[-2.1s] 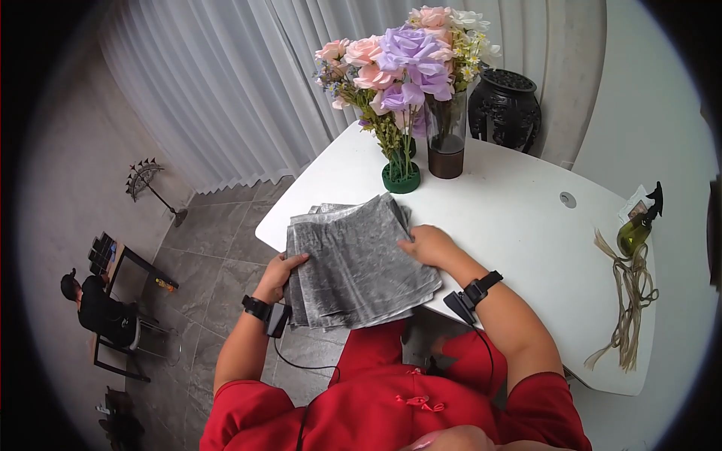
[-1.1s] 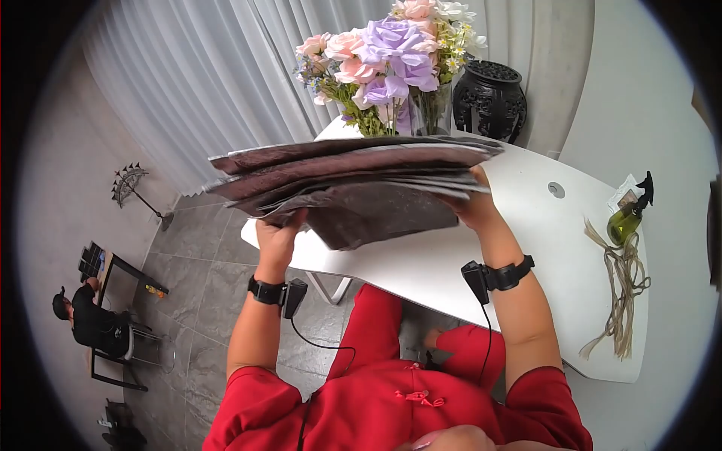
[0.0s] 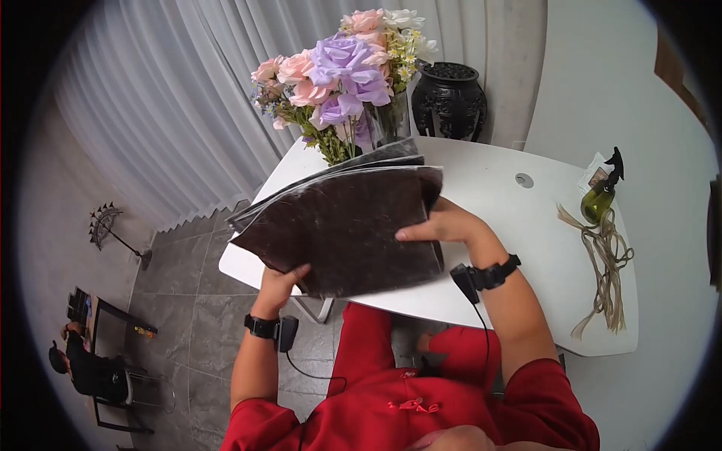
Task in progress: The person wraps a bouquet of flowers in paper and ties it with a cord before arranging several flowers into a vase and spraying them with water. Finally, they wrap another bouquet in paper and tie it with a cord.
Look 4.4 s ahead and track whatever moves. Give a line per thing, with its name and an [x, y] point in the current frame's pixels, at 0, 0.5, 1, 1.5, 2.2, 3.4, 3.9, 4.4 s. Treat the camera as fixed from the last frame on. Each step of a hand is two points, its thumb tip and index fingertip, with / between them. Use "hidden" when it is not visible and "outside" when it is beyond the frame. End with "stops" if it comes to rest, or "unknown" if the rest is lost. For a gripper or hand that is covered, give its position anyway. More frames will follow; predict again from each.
stack of grey wrapping paper: [344, 225] [500, 159] [488, 134] [432, 315] [532, 220] [457, 257] stops
left hand: [306, 265]/[300, 242] [341, 261]/[340, 251] [339, 265]/[338, 257] [307, 253]/[304, 245] [319, 253]/[318, 247] [422, 198]/[418, 183] [432, 211]/[428, 196] [443, 200]/[445, 192]
right hand: [401, 236]/[393, 203] [531, 172]/[533, 167] [515, 146]/[521, 138] [477, 299]/[476, 281] [572, 255]/[568, 247] [510, 199]/[514, 191] [512, 196]/[512, 196] [473, 189]/[473, 174]

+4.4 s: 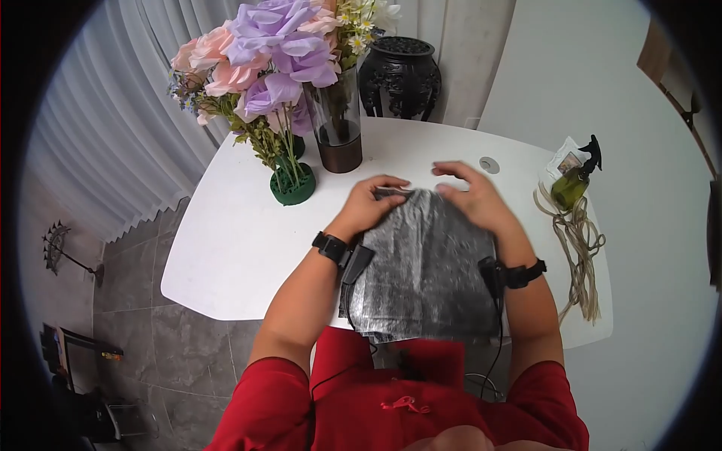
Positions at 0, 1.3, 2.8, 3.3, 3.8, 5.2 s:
stack of grey wrapping paper: [424, 266] [429, 281] [426, 279] [427, 272] [423, 281] [426, 278]
left hand: [403, 197]/[405, 187] [402, 221]/[397, 218] [405, 200]/[403, 194] [400, 193]/[395, 192] [414, 201]/[411, 194] [407, 228]/[410, 215]
right hand: [441, 186]/[440, 167] [495, 172]/[496, 170] [450, 196]/[446, 191] [464, 207]/[463, 193] [423, 207]/[424, 204] [469, 200]/[474, 195]

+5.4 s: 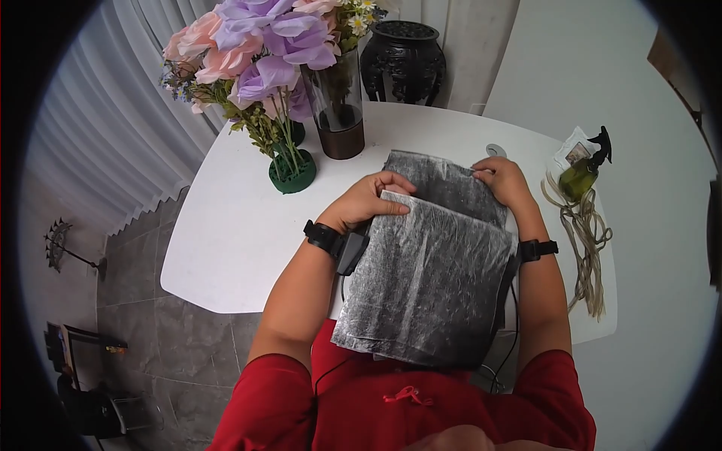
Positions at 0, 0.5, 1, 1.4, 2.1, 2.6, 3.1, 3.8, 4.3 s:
stack of grey wrapping paper: [429, 265] [431, 247] [431, 261] [432, 258] [434, 250] [431, 250] [431, 248] [435, 251] [436, 267]
left hand: [406, 212]/[411, 192] [382, 169]/[381, 159] [399, 190]/[401, 183] [397, 179]/[395, 176] [391, 172]/[387, 164] [392, 168]/[389, 157] [387, 164]/[385, 154] [394, 169]/[392, 162] [418, 190]/[417, 181]
right hand: [477, 178]/[479, 171] [480, 183]/[471, 177] [477, 194]/[469, 189] [475, 194]/[469, 192] [482, 170]/[478, 166] [479, 192]/[482, 194] [478, 184]/[486, 178] [468, 184]/[476, 160] [442, 169]/[456, 184]

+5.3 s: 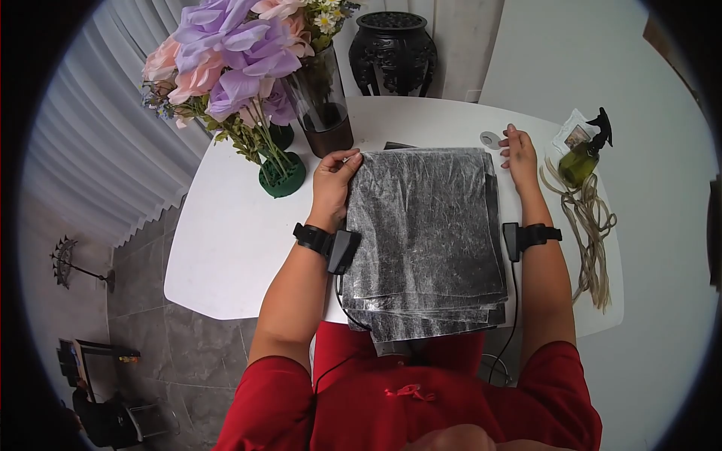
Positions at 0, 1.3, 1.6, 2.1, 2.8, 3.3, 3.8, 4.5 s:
stack of grey wrapping paper: [423, 237] [423, 265] stops
smaller stack of dark grey wrapping paper: hidden [423, 147] [419, 148] [346, 148] [214, 245] [208, 279] [223, 267] [218, 262]
left hand: [359, 157]/[358, 152] [343, 153]/[338, 137] [348, 157]/[338, 141] [267, 177]/[263, 163] [166, 221]/[173, 218] [170, 252]/[175, 252] [177, 254]/[166, 243] [266, 308]/[241, 266]
right hand: [509, 125]/[503, 135] [508, 127]/[515, 105] [477, 150]/[481, 124] [482, 137]/[472, 132] [478, 150]/[475, 151] stops

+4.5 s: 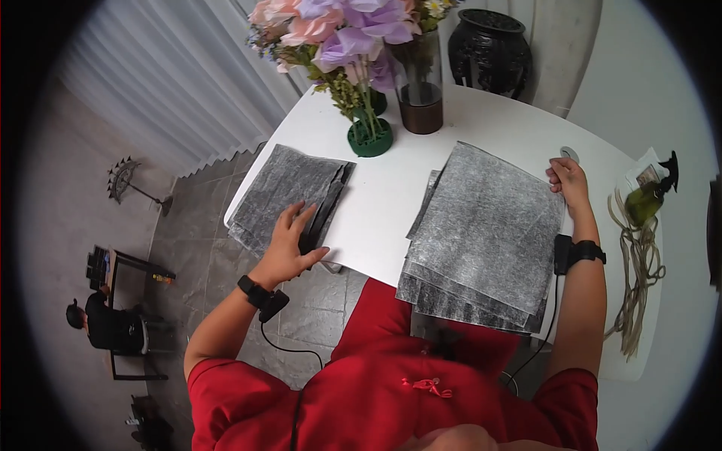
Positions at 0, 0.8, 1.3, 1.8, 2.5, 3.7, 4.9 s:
silver wrapping paper sheets: [489, 223] [489, 223] [495, 214] [474, 201] [601, 280] [460, 206] [478, 128]
left hand: [324, 251]/[312, 207] [451, 163]/[447, 142] [462, 168]/[465, 143] [449, 135]/[450, 122] [467, 187]/[466, 169] [464, 159]/[466, 151] [432, 128]/[430, 120]
right hand: [553, 162]/[550, 163] [553, 163]/[549, 164] [536, 191]/[538, 181] [538, 169]/[543, 163] [638, 158]/[625, 164] [526, 174]/[533, 166] [537, 153]/[551, 139]

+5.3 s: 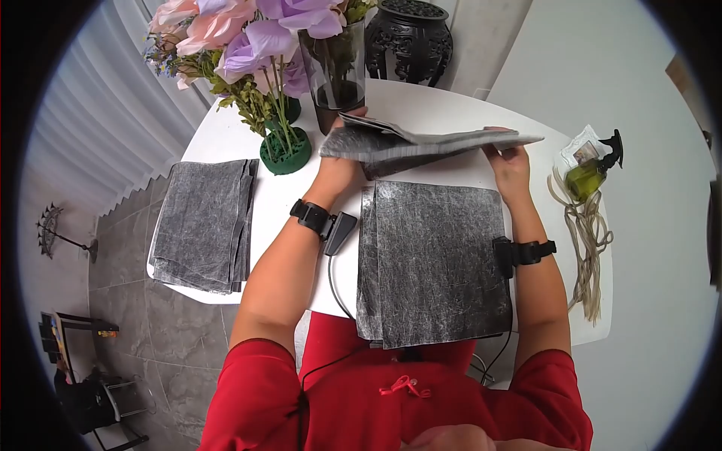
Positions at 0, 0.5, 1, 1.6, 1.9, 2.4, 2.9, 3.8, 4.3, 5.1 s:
stack of grey wrapping paper: [433, 264] [433, 264] [433, 264] [416, 295] [408, 279] [370, 281] [415, 245] [431, 178] [451, 137] [445, 157]
silver wrapping paper sheets: [429, 147] [436, 162] [437, 198] [475, 207] [467, 205] [433, 229] [431, 217] [433, 160] [449, 144] [444, 169]
left hand: [365, 135]/[367, 116] [363, 144]/[372, 137] [354, 147]/[381, 154] [416, 240]/[433, 216] [393, 198]/[396, 165] [374, 167]/[374, 161] [379, 149]/[378, 133] [373, 145]/[362, 118] [374, 139]/[360, 114] [373, 147]/[370, 131]
right hand: [486, 146]/[493, 130] [500, 137]/[493, 128] [492, 170]/[479, 151] [525, 158]/[505, 144] [503, 168]/[491, 157] [483, 193]/[467, 174] [475, 188]/[464, 176] [494, 136]/[510, 118] [533, 131]/[555, 101] [516, 141]/[523, 126]

